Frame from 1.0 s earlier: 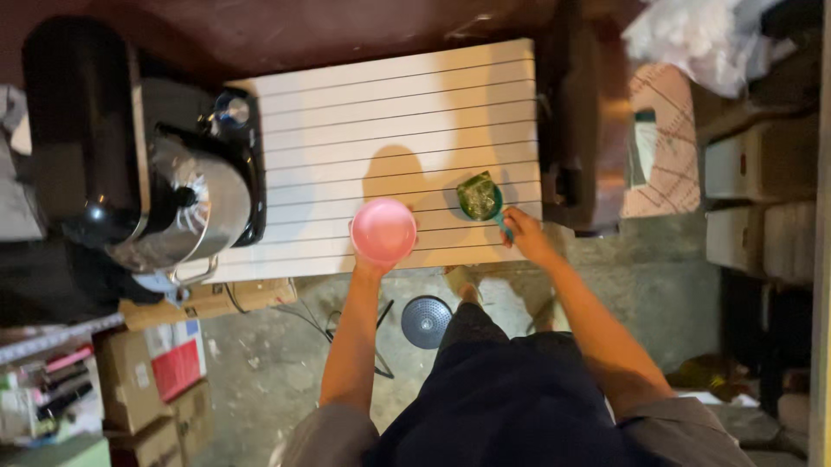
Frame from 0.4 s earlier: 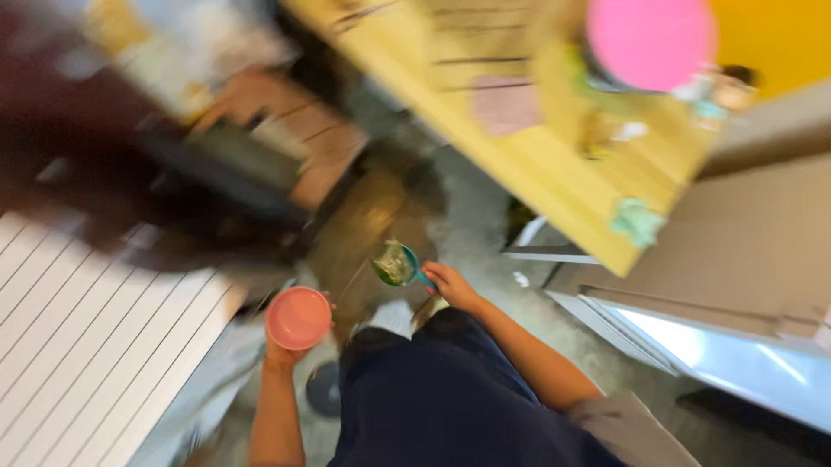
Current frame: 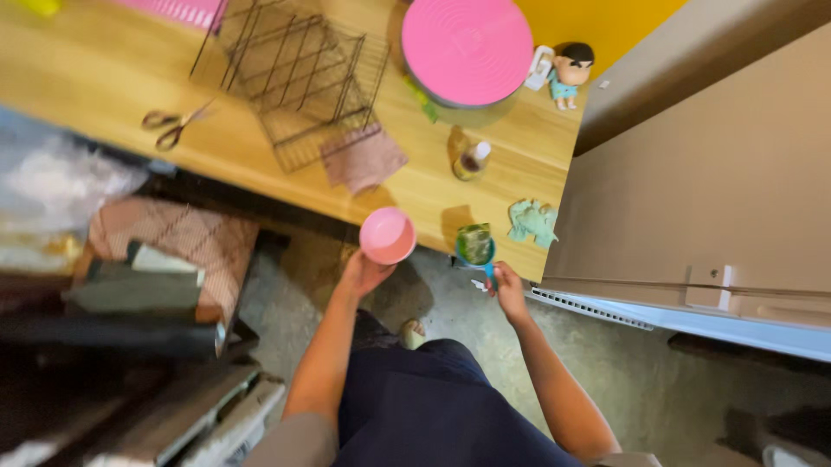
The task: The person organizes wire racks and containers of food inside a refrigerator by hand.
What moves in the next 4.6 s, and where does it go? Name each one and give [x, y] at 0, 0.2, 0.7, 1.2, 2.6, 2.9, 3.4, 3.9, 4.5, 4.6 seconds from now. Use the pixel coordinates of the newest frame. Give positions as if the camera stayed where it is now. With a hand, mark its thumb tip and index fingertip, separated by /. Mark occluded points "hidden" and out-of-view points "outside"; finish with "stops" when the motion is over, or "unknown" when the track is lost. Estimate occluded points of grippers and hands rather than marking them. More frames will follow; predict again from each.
small pink bowl: [387, 236] [406, 189] [384, 126] stops
blue scoop with green packet: [476, 246] [494, 229] [487, 197] stops
black wire rack: [292, 62] [292, 62] [292, 62] [282, 74] [22, 364] outside outside outside outside outside
left hand: [366, 236]/[387, 231] [385, 202]/[402, 202] [345, 157]/[346, 166] [213, 106]/[204, 107] outside outside outside outside outside outside
right hand: [494, 262]/[485, 265] [502, 246]/[492, 247] [503, 204]/[508, 206] [360, 124]/[377, 118] [245, 250]/[195, 233] [143, 418]/[110, 387] outside outside outside outside

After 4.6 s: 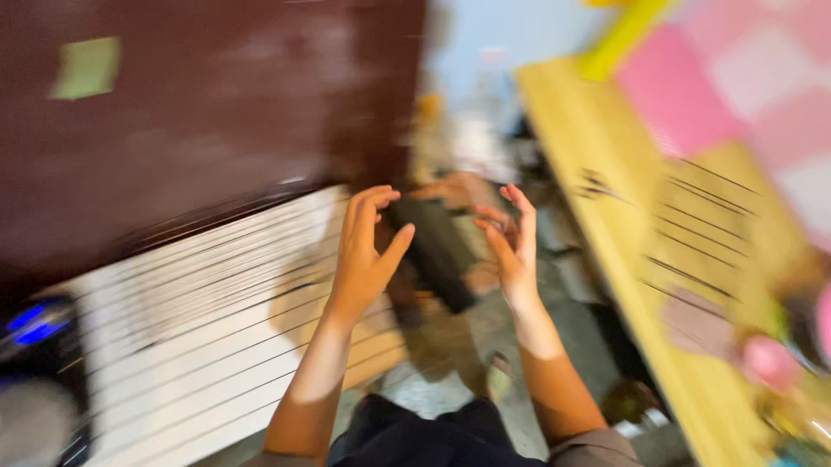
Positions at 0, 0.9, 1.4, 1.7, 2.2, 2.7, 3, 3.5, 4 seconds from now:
black wire rack: [701, 233] [701, 233] [650, 223] [517, 202] [199, 379] [263, 307] [265, 306] [258, 304] [254, 295]
left hand: [408, 230]/[396, 198] [560, 255]/[555, 259] [562, 162]/[609, 195] [442, 194]/[511, 201] [43, 435]/[54, 400] [170, 331]/[185, 338] [168, 336]/[179, 335] [159, 337]/[173, 340] [155, 321]/[139, 325]
right hand: [489, 232]/[511, 191] [669, 310]/[667, 300] [727, 316]/[693, 298] [632, 241]/[597, 242] [349, 324]/[326, 324] [326, 302]/[324, 303] [341, 293]/[339, 284] [341, 280]/[341, 283] [331, 279]/[340, 281]

